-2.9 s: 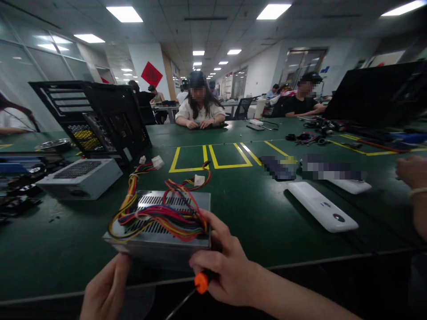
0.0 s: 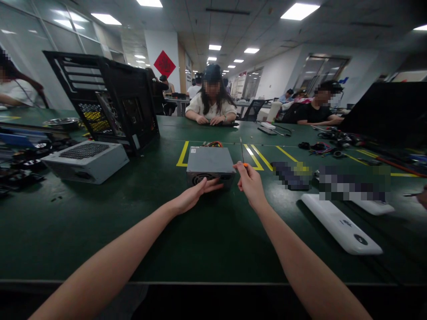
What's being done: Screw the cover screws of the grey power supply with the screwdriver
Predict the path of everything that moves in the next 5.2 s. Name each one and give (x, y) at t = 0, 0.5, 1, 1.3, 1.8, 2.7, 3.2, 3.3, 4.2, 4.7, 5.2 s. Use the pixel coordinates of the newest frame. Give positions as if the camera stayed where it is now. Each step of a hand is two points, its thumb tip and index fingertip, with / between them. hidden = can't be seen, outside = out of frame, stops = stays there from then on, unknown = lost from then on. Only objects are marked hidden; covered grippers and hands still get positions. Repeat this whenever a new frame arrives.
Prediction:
orange and black screwdriver: (244, 165) (250, 164) (245, 162) (239, 160) (236, 169) (236, 202) (236, 208) (235, 209) (213, 215) (216, 218) (217, 221)
left hand: (207, 177)/(221, 178) (208, 190)/(213, 187) (210, 197)/(216, 196) (209, 195)/(212, 197) (197, 168)/(198, 167) (194, 167)/(195, 168) (195, 168)/(196, 168) (195, 168)/(196, 169) (203, 175)/(206, 175) (204, 177)/(208, 177) (205, 179)/(207, 180)
right hand: (240, 163)/(234, 170) (246, 164)/(247, 164) (243, 164)/(242, 161) (239, 167)/(239, 158) (236, 169)/(232, 169) (231, 200)/(232, 205) (231, 207)/(232, 213) (228, 208)/(229, 214) (210, 216)/(208, 218) (213, 220)/(211, 220) (218, 221)/(209, 219)

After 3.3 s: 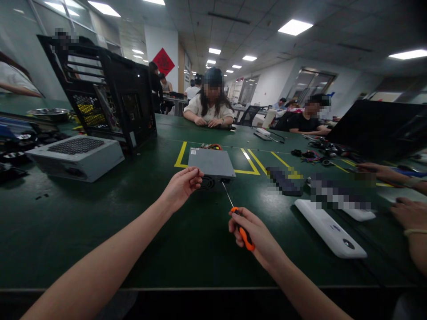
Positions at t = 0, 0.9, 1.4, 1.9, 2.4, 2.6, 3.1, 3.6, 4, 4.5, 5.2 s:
orange and black screwdriver: (237, 213) (216, 219) (219, 222) (221, 225) (220, 225) (220, 225) (228, 217) (226, 212) (225, 210) (232, 206) (232, 199)
left hand: (199, 170)/(199, 171) (207, 178)/(210, 178) (209, 180)/(212, 180) (210, 182)/(211, 183) (210, 181)/(210, 184) (210, 182)/(210, 186) (210, 186)/(216, 189) (209, 184)/(216, 190) (210, 184)/(216, 189) (211, 185)/(215, 188) (209, 188)/(215, 184)
right hand: (231, 212)/(231, 217) (214, 219)/(211, 221) (218, 224)/(214, 223) (222, 225)/(212, 223) (223, 227)/(216, 226) (221, 230)/(216, 224) (230, 217)/(228, 217) (227, 212)/(226, 211) (228, 211)/(225, 208) (235, 208)/(236, 206) (233, 209)/(234, 205)

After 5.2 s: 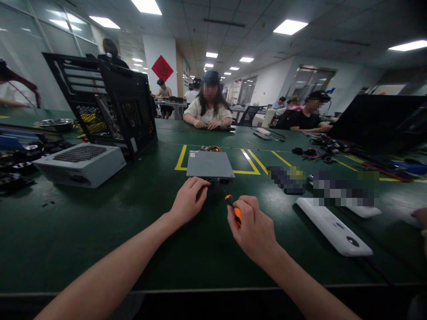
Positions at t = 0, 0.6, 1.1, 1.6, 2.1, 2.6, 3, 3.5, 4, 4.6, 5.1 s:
right hand: (231, 209)/(232, 206) (233, 211)/(228, 209) (228, 219)/(224, 221) (235, 215)/(231, 214) (234, 214)/(230, 215) (233, 216)/(229, 216) (232, 217)/(233, 218) (230, 225)/(228, 224) (232, 221)/(232, 212) (236, 218)/(232, 208) (236, 219)/(234, 217)

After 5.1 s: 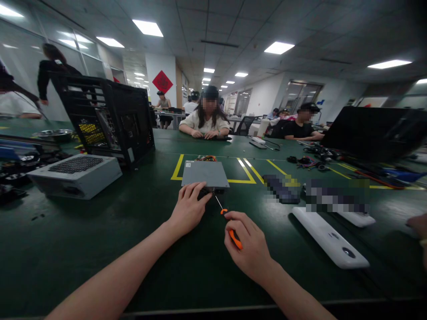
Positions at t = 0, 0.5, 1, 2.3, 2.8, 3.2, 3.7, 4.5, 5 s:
right hand: (228, 230)/(226, 229) (227, 232)/(225, 227) (227, 234)/(223, 230) (230, 233)/(222, 231) (227, 233)/(218, 231) (228, 232)/(221, 227) (229, 231)/(222, 228) (232, 227)/(228, 222) (234, 225)/(233, 217)

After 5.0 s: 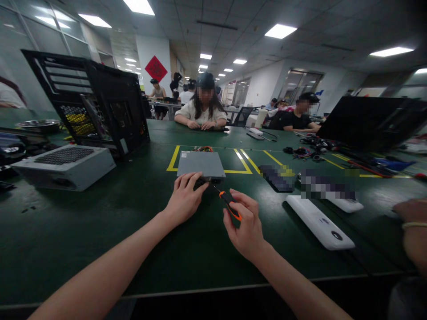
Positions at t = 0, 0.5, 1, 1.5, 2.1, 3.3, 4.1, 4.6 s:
orange and black screwdriver: (224, 196) (224, 198) (224, 196) (225, 197) (224, 197) (222, 201) (260, 203) (258, 205)
left hand: (200, 193)/(209, 184) (200, 193)/(210, 184) (200, 193)/(210, 184) (199, 194)/(210, 184) (200, 193)/(210, 184) (200, 192)/(209, 184) (209, 204)/(213, 200) (210, 201)/(211, 201)
right hand: (229, 212)/(228, 204) (228, 213)/(225, 205) (230, 211)/(228, 204) (230, 212)/(225, 205) (230, 213)/(224, 205) (229, 221)/(221, 217) (264, 206)/(283, 201) (262, 207)/(280, 201)

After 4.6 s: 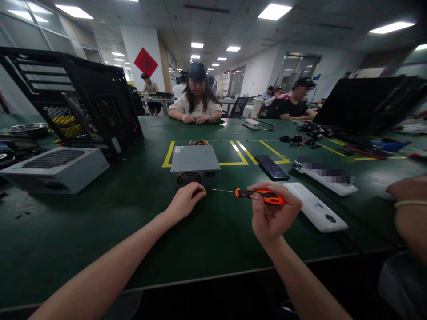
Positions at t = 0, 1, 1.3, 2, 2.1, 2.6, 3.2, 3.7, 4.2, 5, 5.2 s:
orange and black screwdriver: (249, 194) (238, 201) (231, 203) (234, 203) (234, 203) (237, 198) (238, 185) (234, 186) (233, 186) (227, 188) (227, 187)
left hand: (204, 193)/(206, 193) (205, 193)/(205, 191) (204, 192)/(203, 191) (202, 191)/(202, 191) (202, 192)/(203, 192) (199, 187)/(204, 186) (200, 189)/(205, 188) (200, 189)/(205, 189) (201, 189)/(205, 189) (194, 185)/(198, 179) (190, 180)/(196, 167)
right hand: (254, 196)/(270, 189) (242, 205)/(253, 198) (230, 209)/(247, 206) (233, 209)/(250, 206) (233, 209)/(248, 205) (236, 204)/(250, 202) (238, 192)/(245, 188) (233, 193)/(237, 190) (231, 194)/(235, 192) (228, 200)/(228, 194) (228, 201)/(224, 198)

